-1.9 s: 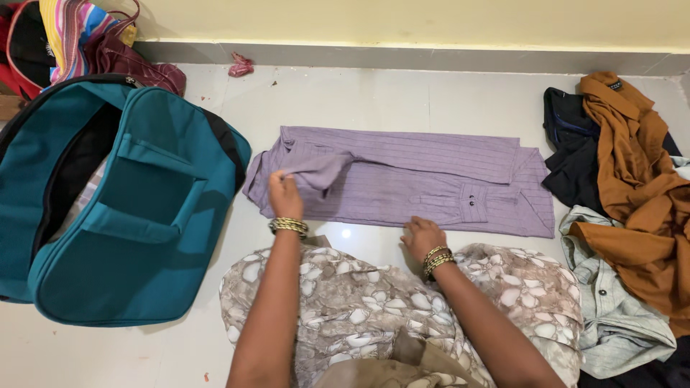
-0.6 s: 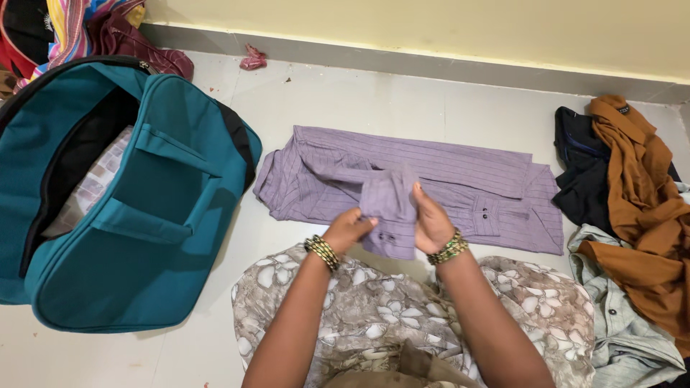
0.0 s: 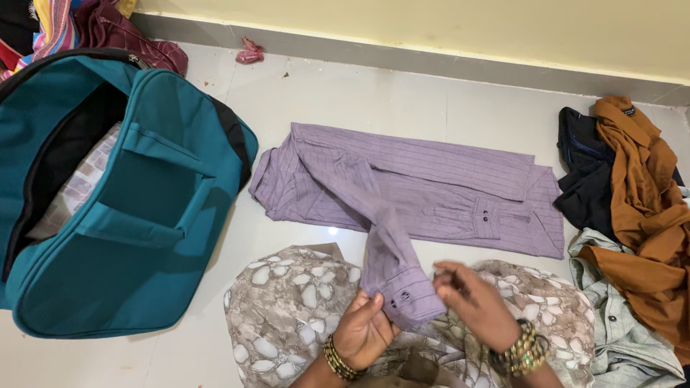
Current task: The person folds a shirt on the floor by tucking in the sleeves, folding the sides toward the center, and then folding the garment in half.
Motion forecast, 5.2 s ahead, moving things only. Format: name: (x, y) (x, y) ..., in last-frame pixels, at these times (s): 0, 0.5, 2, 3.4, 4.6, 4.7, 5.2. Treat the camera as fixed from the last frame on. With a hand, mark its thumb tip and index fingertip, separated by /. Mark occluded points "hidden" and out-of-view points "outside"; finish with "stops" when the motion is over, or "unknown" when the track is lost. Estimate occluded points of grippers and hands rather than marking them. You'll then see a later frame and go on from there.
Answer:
lavender striped shirt: (410, 192) (412, 192) (400, 188) (397, 196) stops
left hand: (384, 291)/(395, 276) (408, 321)/(414, 308) (336, 177)/(329, 173) (315, 140)/(304, 147) (310, 158)/(299, 146) (309, 160)/(298, 144) (352, 166)/(344, 150)
right hand: (438, 290)/(434, 267) (428, 330)/(430, 321) (504, 174)/(506, 158) (480, 191)/(485, 180) (474, 195)/(477, 186) (473, 196)/(477, 187) (470, 181)/(490, 169)

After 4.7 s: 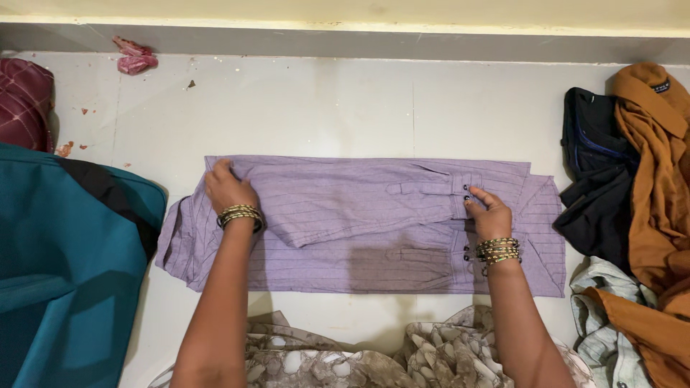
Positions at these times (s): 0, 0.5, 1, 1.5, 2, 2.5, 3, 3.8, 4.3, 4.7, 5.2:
lavender striped shirt: (367, 224) (368, 225) (369, 225) (362, 232) (370, 228) (367, 228) (367, 230) (375, 223) (377, 211) (375, 207) (369, 212)
left hand: (246, 182)/(227, 165) (301, 194)/(288, 173) (311, 204)/(291, 178) (344, 189)/(328, 165) (285, 184)/(256, 163) (341, 191)/(324, 166) (277, 184)/(249, 163) (332, 252)/(320, 218) (222, 243)/(201, 232) (242, 238)/(236, 228) (248, 249)/(237, 233)
right hand: (466, 203)/(471, 190) (462, 187)/(489, 170) (476, 187)/(486, 169) (333, 192)/(333, 165) (442, 181)/(464, 159) (342, 205)/(342, 177) (472, 176)/(495, 158) (417, 252)/(423, 219) (478, 242)/(501, 237) (469, 242)/(489, 250) (484, 241)/(502, 251)

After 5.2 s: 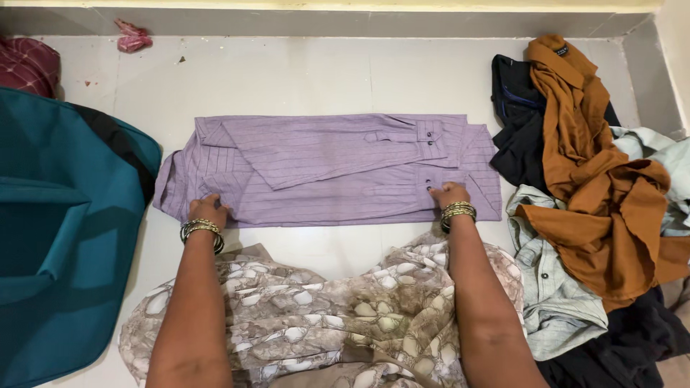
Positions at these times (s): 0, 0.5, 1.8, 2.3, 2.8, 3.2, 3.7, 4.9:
left hand: (226, 207)/(215, 195) (234, 208)/(221, 205) (260, 198)/(241, 209) (245, 210)/(239, 206) (344, 189)/(329, 160) (304, 188)/(281, 167) (276, 161)/(245, 141) (253, 157)/(226, 138)
right hand: (430, 192)/(444, 199) (438, 194)/(453, 191) (423, 201)/(432, 183) (426, 201)/(434, 182) (347, 174)/(351, 158) (359, 186)/(375, 162) (411, 154)/(437, 140) (443, 150)/(468, 141)

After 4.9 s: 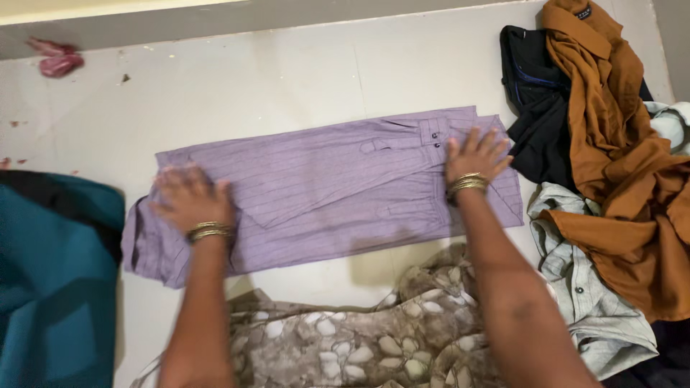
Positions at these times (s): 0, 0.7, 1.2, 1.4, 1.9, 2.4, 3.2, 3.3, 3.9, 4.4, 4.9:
lavender striped shirt: (327, 193) (330, 185) (337, 194) (335, 193) (335, 192) (333, 199) (333, 207) (335, 205) (328, 194) (336, 191) (333, 198)
left hand: (226, 180)/(189, 161) (274, 219)/(240, 206) (239, 215)/(194, 212) (328, 208)/(305, 179) (264, 209)/(230, 199) (311, 172)/(293, 148) (212, 191)/(175, 175) (201, 195)/(163, 183) (283, 210)/(257, 185) (212, 207)/(171, 200) (317, 207)/(297, 181)
right hand: (448, 141)/(476, 125) (409, 192)/(434, 170) (429, 178)/(464, 163) (329, 205)/(329, 176) (395, 184)/(416, 158) (307, 178)/(302, 152) (456, 143)/(479, 124) (478, 148)/(502, 131) (370, 200)/(375, 170) (440, 164)/(468, 148) (333, 208)/(335, 180)

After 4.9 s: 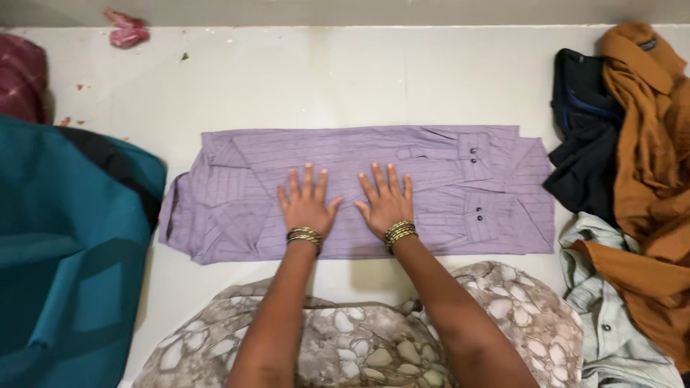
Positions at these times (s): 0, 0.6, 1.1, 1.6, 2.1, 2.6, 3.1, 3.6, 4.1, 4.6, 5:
left hand: (343, 199)/(327, 171) (291, 167)/(262, 148) (356, 160)/(339, 133) (265, 156)/(237, 133) (338, 181)/(315, 152) (316, 199)/(289, 178) (265, 189)/(220, 190) (337, 195)/(315, 168) (310, 170)/(278, 148) (321, 168)/(297, 143) (308, 177)/(286, 153)
right hand: (357, 203)/(363, 175) (450, 163)/(473, 154) (357, 162)/(360, 134) (470, 140)/(493, 119) (393, 180)/(411, 149) (446, 199)/(470, 181) (510, 186)/(550, 186) (392, 190)/(403, 161) (425, 165)/(451, 143) (399, 155)/(415, 128) (467, 152)/(491, 133)

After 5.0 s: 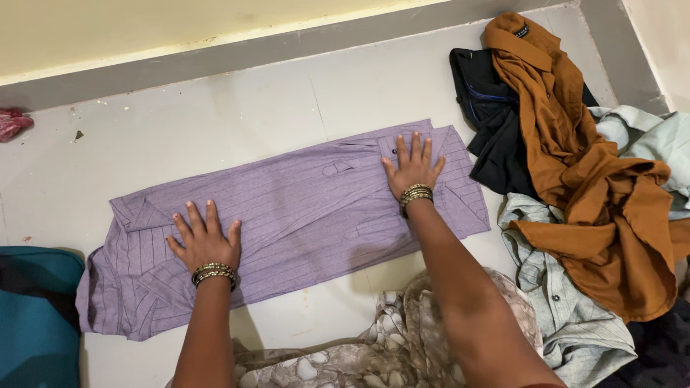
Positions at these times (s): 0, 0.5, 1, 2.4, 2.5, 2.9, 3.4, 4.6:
lavender striped shirt: (289, 223) (292, 215) (289, 223) (285, 224) (293, 221) (284, 228) (251, 232) (268, 241)
left hand: (236, 221)/(208, 202) (232, 250)/(207, 230) (259, 279)/(236, 253) (294, 282)/(279, 251) (302, 285)/(289, 253) (308, 277)/(297, 250) (308, 274)/(301, 251) (299, 250)/(298, 254)
right hand: (384, 159)/(401, 136) (439, 179)/(460, 163) (446, 184)/(476, 187) (420, 176)/(429, 172) (426, 174)/(438, 172) (399, 174)/(418, 171) (298, 238)/(308, 207) (358, 269)/(361, 232)

